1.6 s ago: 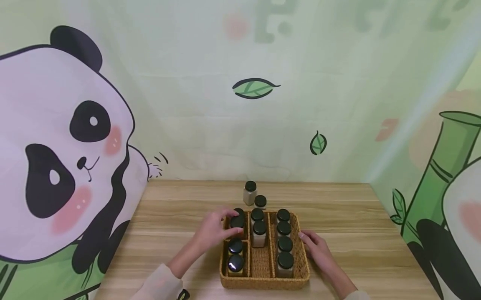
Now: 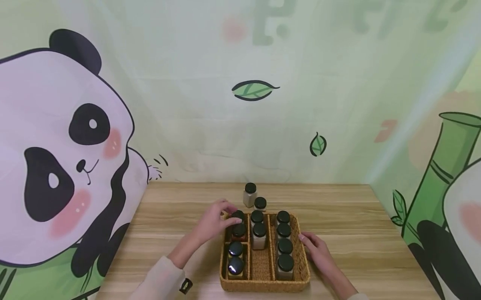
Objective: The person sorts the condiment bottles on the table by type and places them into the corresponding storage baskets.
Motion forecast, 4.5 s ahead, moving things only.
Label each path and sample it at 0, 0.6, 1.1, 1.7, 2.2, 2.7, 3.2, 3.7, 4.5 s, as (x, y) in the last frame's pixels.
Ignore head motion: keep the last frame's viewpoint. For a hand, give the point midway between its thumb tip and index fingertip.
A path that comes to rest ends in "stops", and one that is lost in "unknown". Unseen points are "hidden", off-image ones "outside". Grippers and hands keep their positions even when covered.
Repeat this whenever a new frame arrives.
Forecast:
black-lidded jar of white seasoning: (250, 195) (250, 195) (250, 194) (248, 198) (244, 200) (246, 189) (260, 215) (262, 235) (263, 249)
left hand: (237, 210) (244, 185) (247, 186) (249, 188) (245, 189) (246, 176) (259, 196) (263, 218) (264, 238)

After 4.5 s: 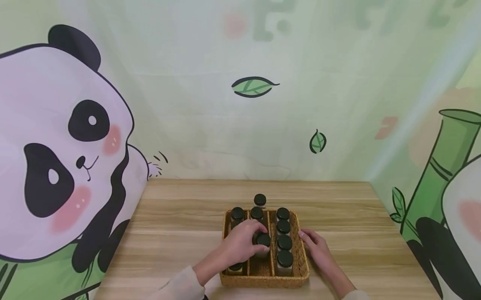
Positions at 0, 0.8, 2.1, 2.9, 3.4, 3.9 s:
left hand: (264, 234) (262, 237) (261, 208) (256, 187) (260, 194) (257, 194)

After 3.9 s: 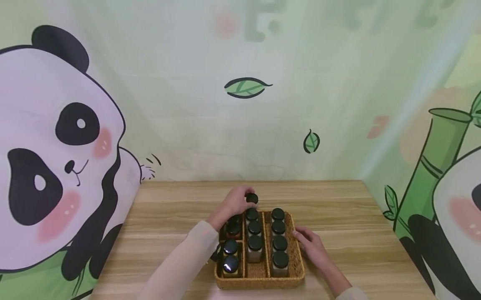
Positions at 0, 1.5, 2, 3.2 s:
black-lidded jar of off-white seasoning: (252, 202) (257, 212) (257, 244) (257, 265)
left hand: (252, 194) (258, 197) (259, 228) (258, 254)

